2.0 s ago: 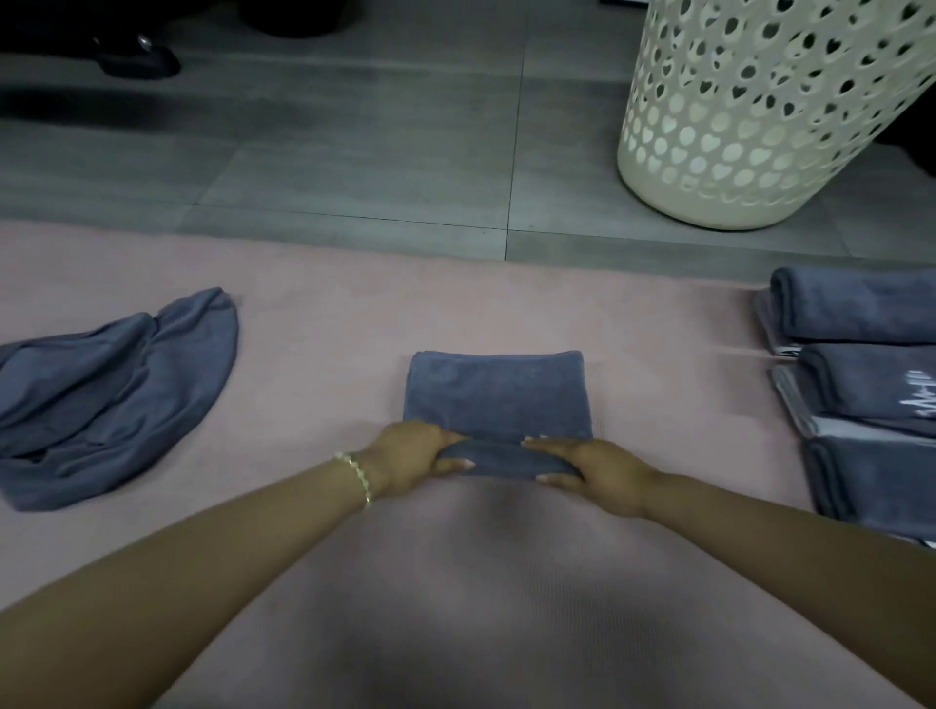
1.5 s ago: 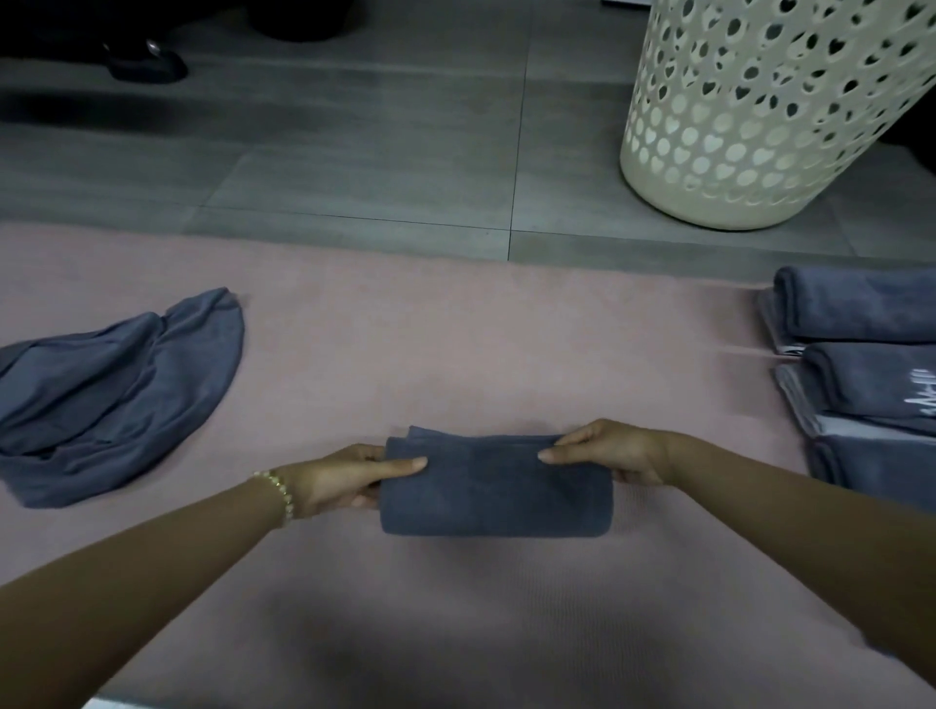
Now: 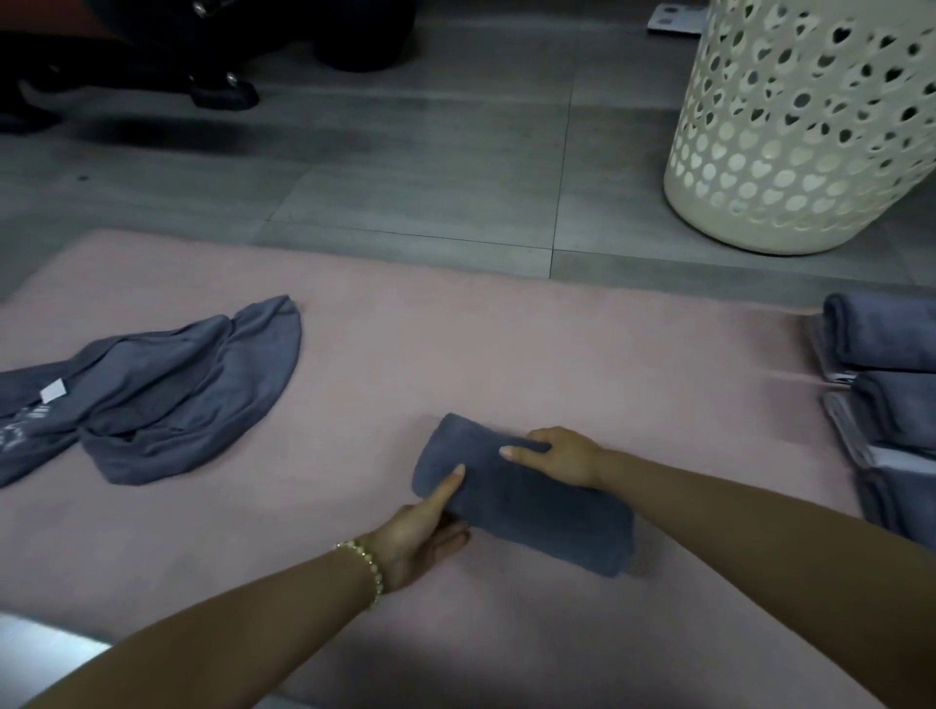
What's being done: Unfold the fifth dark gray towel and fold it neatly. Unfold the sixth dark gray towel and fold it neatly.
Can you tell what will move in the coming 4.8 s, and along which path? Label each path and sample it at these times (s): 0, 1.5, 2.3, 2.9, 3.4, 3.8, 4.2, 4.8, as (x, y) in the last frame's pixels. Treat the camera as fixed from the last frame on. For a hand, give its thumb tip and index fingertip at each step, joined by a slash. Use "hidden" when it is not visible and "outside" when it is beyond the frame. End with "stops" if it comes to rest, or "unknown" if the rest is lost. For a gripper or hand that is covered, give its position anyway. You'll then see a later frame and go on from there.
folded dark gray towel: (524, 497) outside outside outside stops
dark gray towel with white logo and tag: (154, 392) (154, 392) (154, 392) (154, 392) (154, 392) (154, 392) (103, 373) (352, 417)
left hand: (472, 468)/(482, 494) outside outside/(935, 491) (695, 419)/(640, 367) (238, 464)/(204, 424) (228, 443)/(205, 412) (246, 418)/(252, 403) (624, 416)/(620, 438)
right hand: (498, 448)/(510, 462) outside outside (842, 394)/(864, 360) (427, 437)/(429, 394) (361, 450)/(372, 405) (351, 437)/(368, 411) (603, 365)/(587, 386)

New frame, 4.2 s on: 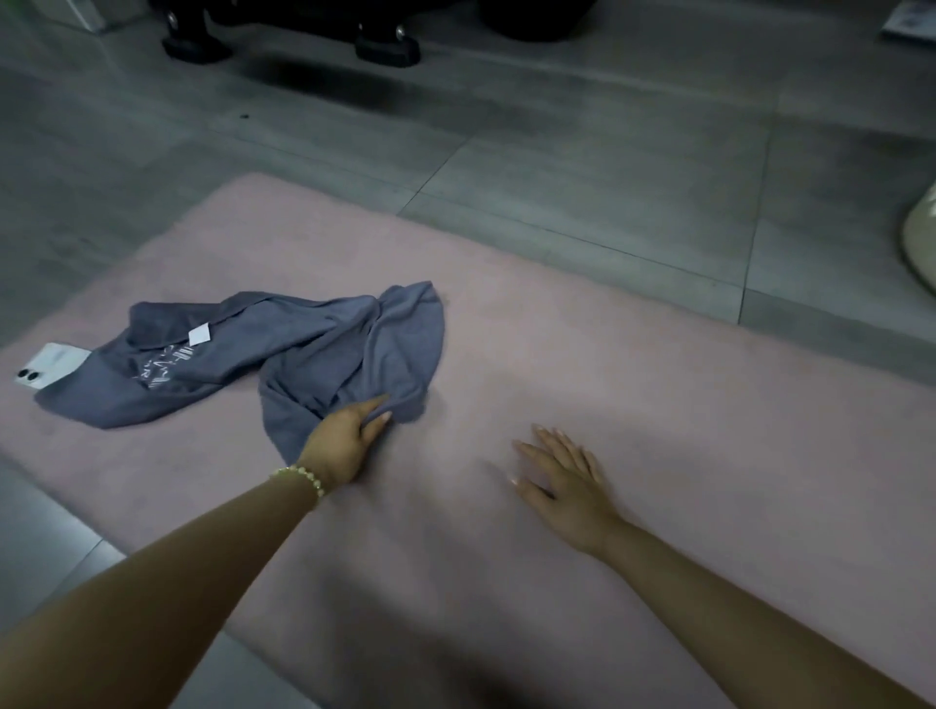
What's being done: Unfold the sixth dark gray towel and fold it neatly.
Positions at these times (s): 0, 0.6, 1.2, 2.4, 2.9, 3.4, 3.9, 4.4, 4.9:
dark gray towel with white logo and tag: (278, 351) (532, 477) (586, 497) (875, 595) outside outside outside outside outside
left hand: (386, 416)/(390, 397) (923, 578)/(896, 598) (852, 484)/(816, 513) outside outside outside outside outside (718, 423)/(694, 382)
right hand: (505, 475)/(512, 439) (872, 484)/(823, 496) outside outside outside outside outside outside outside

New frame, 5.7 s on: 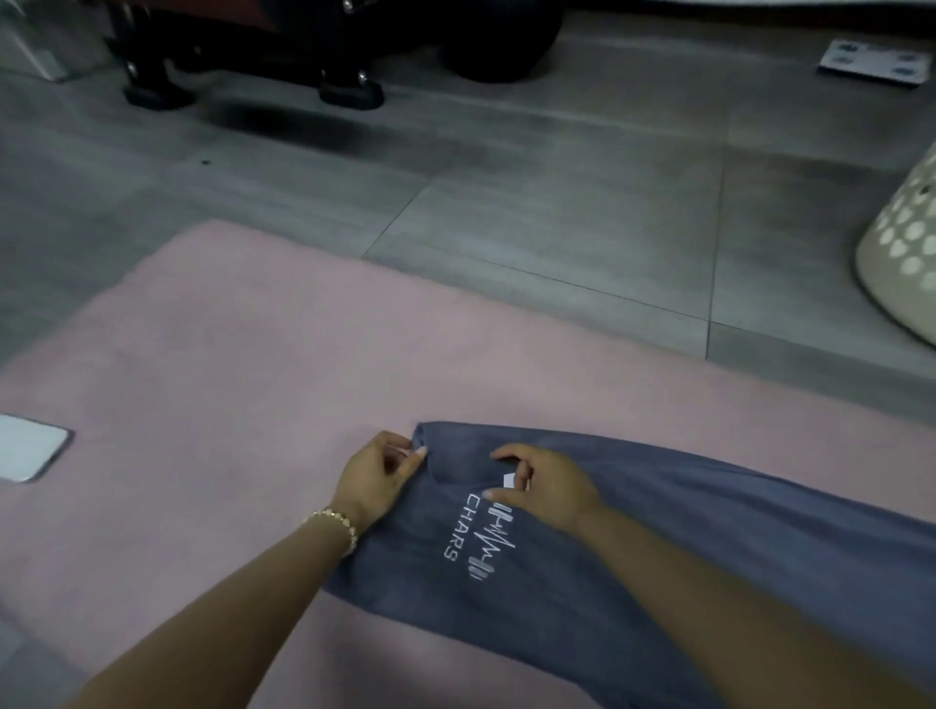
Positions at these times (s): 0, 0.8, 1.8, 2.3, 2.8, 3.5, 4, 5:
dark gray towel with white logo and tag: (658, 563) (614, 553) outside outside outside (918, 668) (890, 668) (685, 613)
left hand: (423, 454)/(412, 454) (411, 472)/(407, 479) (647, 476)/(625, 474) outside outside outside outside (548, 424)/(541, 473)
right hand: (482, 495)/(491, 457) (511, 384)/(518, 365) (772, 602)/(770, 594) outside outside outside outside outside/(935, 642)

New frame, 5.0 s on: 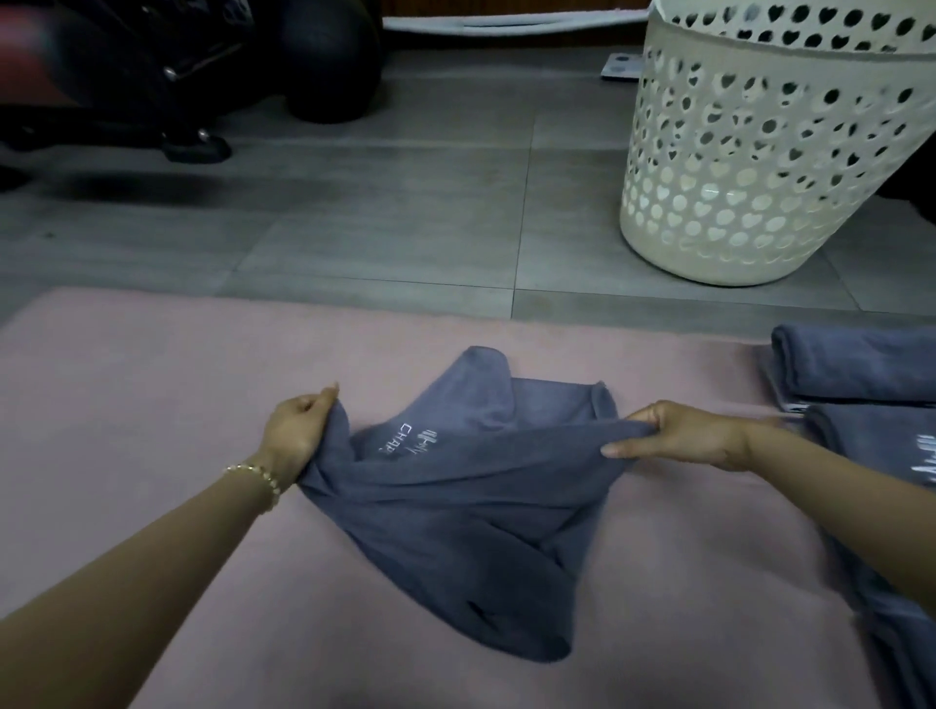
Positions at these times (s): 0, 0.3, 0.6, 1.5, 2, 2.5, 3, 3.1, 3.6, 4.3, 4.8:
dark gray towel with white logo and tag: (483, 504) (476, 503) (484, 492) (501, 513) (527, 529) (512, 528) (512, 521) (518, 521) (534, 519) (579, 367) (580, 395)
left hand: (334, 382)/(332, 420) (392, 401)/(380, 424) (415, 415)/(406, 419) (509, 448)/(505, 473) (551, 451)/(547, 479) (525, 447)/(508, 467) (524, 426)/(526, 456) (534, 406)/(533, 441) (563, 387)/(589, 408) (406, 197)/(397, 242) (467, 300)/(476, 317)
right hand: (604, 456)/(604, 461) (545, 381)/(542, 391) (498, 370)/(507, 390) (606, 463)/(617, 483) (617, 557)/(655, 563) (575, 430)/(602, 458) (608, 424)/(632, 453) (611, 435)/(637, 459) (591, 409)/(590, 407) (907, 216)/(878, 239) (840, 294)/(782, 326)

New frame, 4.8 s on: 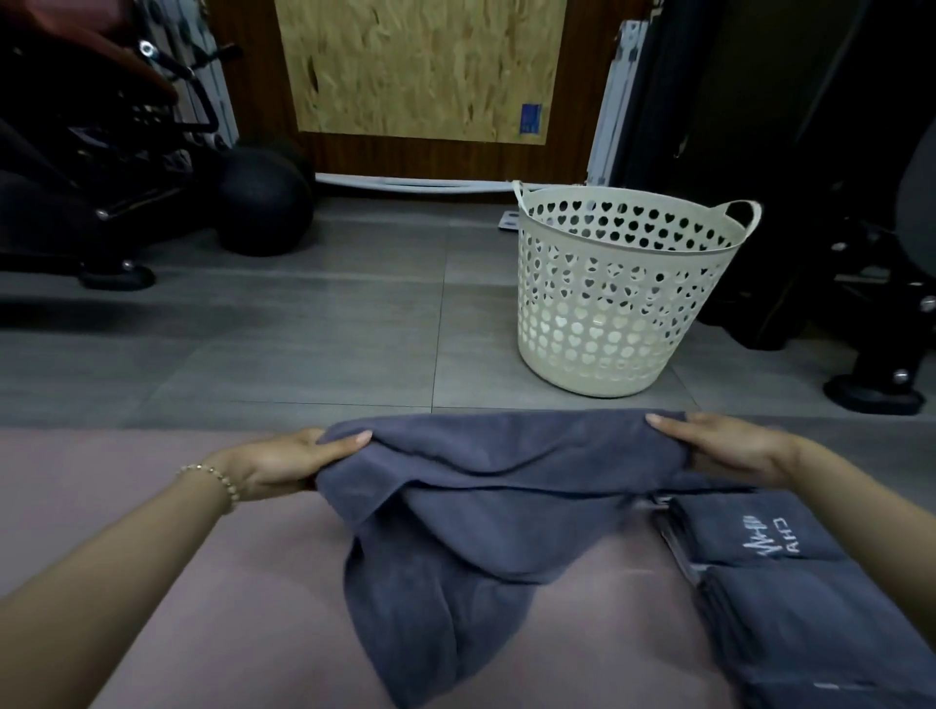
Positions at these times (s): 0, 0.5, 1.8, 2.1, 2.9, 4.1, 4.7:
dark gray towel with white logo and tag: (475, 512) (495, 549) (481, 632) (476, 625) (472, 613) (472, 515) (483, 614)
left hand: (378, 442)/(389, 448) (350, 407)/(358, 421) (368, 690)/(367, 673) (335, 690)/(343, 698) (309, 682)/(321, 693) (365, 508)/(357, 521) (355, 577)/(329, 590)
right hand: (638, 423)/(621, 441) (628, 391)/(610, 418) (596, 693)/(612, 680) (615, 686)/(626, 707) (608, 672)/(623, 694) (578, 521)/(586, 531) (611, 605)/(632, 583)

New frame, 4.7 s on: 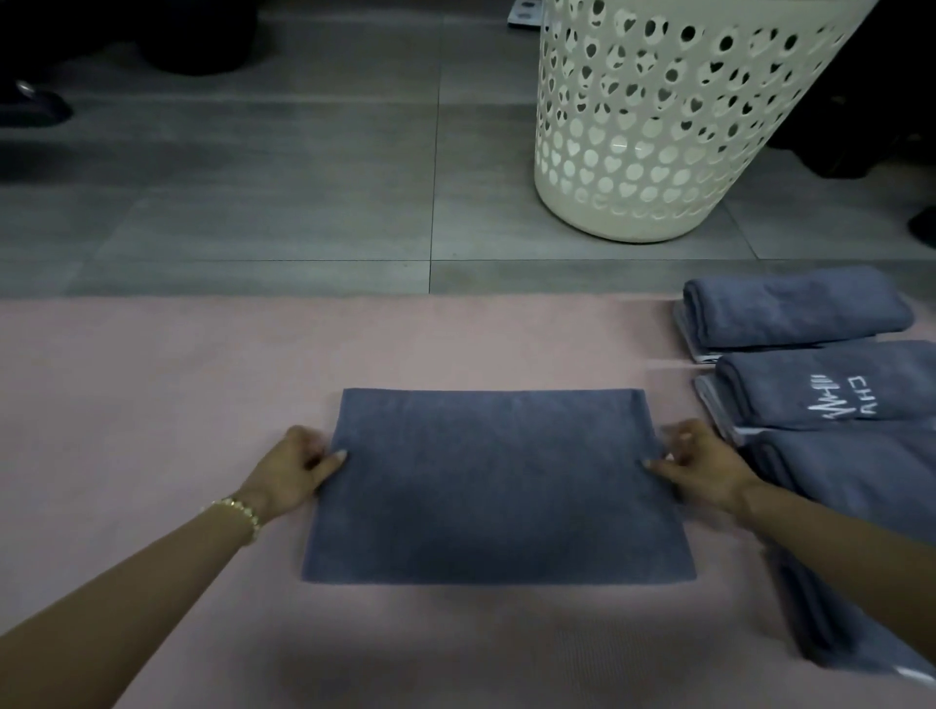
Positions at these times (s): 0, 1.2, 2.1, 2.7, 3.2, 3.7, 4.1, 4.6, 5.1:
dark gray towel with white logo and tag: (497, 482) (497, 482) (500, 485) (500, 485) (515, 485) (560, 487) (591, 499) (585, 505) (525, 421)
left hand: (353, 451)/(325, 464) (345, 469)/(348, 498) (446, 505)/(438, 479) (372, 469)/(323, 446) (437, 451)/(420, 403) (527, 458)/(509, 406) (586, 440)/(565, 420) (593, 437)/(569, 417) (543, 388)/(549, 349)
right hand: (640, 472)/(664, 449) (637, 485)/(654, 514) (482, 507)/(485, 481) (624, 513)/(641, 459) (613, 469)/(608, 454) (569, 443)/(578, 464) (658, 449)/(664, 473) (661, 459)/(671, 489) (605, 431)/(593, 485)

